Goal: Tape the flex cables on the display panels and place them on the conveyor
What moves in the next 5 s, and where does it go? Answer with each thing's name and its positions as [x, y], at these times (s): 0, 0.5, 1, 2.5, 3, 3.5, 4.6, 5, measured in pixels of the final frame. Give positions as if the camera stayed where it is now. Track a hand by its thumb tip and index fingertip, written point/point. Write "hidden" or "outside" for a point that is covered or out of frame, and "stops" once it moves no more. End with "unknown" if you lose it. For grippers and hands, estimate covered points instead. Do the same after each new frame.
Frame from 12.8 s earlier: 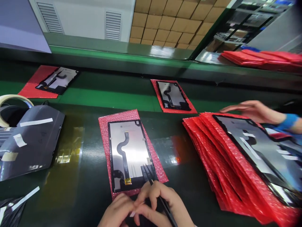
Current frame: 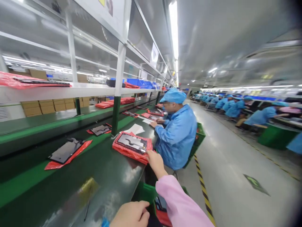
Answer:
black tweezers: [88, 208] [88, 208] [88, 208] [88, 208] [88, 208] [88, 208] [94, 188] [97, 189]
short stack of panels in red bags: [133, 146] [123, 151] stops
display panel with flex cable: [65, 151] [65, 151] [35, 161] hidden hidden outside outside outside
red bubble wrap bag: [69, 156] [69, 156] [29, 169] outside outside outside outside outside
right hand: [143, 155]/[144, 154] [91, 156]/[86, 156] [43, 163]/[44, 161] unknown

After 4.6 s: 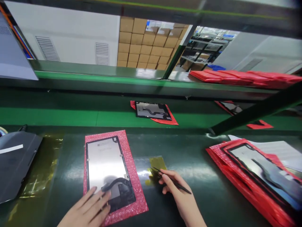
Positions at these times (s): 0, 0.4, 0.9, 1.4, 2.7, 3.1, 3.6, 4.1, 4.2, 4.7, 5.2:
black tweezers: [173, 181] [173, 183] [171, 181] [129, 205] [127, 213] [130, 211] [115, 210] [129, 211] [119, 211] [106, 164] [99, 156]
white tape strip: hidden hidden hidden hidden hidden hidden hidden [54, 226] [101, 226] [98, 180] [96, 173]
small yellow tape piece: [153, 171] [153, 171] [153, 171] [108, 202] [106, 202] [106, 203] [103, 205] [99, 207] [99, 207] hidden hidden
left hand: outside/[116, 207] [99, 223]/[112, 199] [103, 215]/[107, 201] [91, 205]/[104, 202] [90, 209]/[104, 211] [89, 209]/[106, 208] outside outside outside [111, 201]/[108, 184] [108, 199]/[110, 183]
right hand: [164, 174]/[161, 173] [159, 176]/[163, 178] [158, 171]/[164, 181] [116, 198]/[122, 211] [115, 203]/[119, 217] [120, 205]/[119, 204] [112, 222]/[107, 226] [117, 219]/[124, 211] [110, 226]/[121, 213] [94, 172]/[111, 164] [88, 163]/[101, 159]

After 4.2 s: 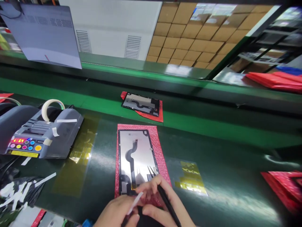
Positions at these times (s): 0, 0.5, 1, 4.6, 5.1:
black tweezers: [164, 197] [149, 152] [136, 145] [207, 203] [216, 177]
display panel with flex cable: [141, 104] [141, 104] [141, 104] [153, 171] [150, 169]
red bubble wrap bag: [144, 108] [144, 108] [144, 108] [153, 174] [150, 171]
white tape strip: [135, 203] [131, 165] [127, 158] hidden hidden
left hand: [128, 215]/[134, 208] [140, 186]/[137, 171] [138, 183]/[140, 171] [136, 200]/[142, 190] [141, 201]/[149, 187]
right hand: [147, 206]/[157, 200] [133, 155]/[146, 153] [122, 147]/[134, 147] [192, 184]/[192, 196] [197, 163]/[200, 172]

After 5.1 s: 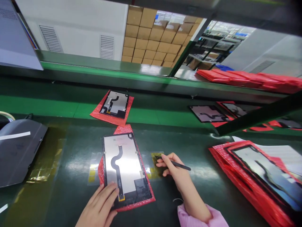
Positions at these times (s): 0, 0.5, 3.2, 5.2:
black tweezers: [175, 163] [165, 190] [139, 171] hidden
display panel with flex cable: [209, 114] [209, 114] [209, 114] [160, 107]
small yellow tape piece: [156, 156] [137, 176] [122, 198] [122, 198]
right hand: [160, 155]/[165, 161] [149, 178]/[153, 188] [120, 175]/[133, 171] [158, 115]/[153, 111]

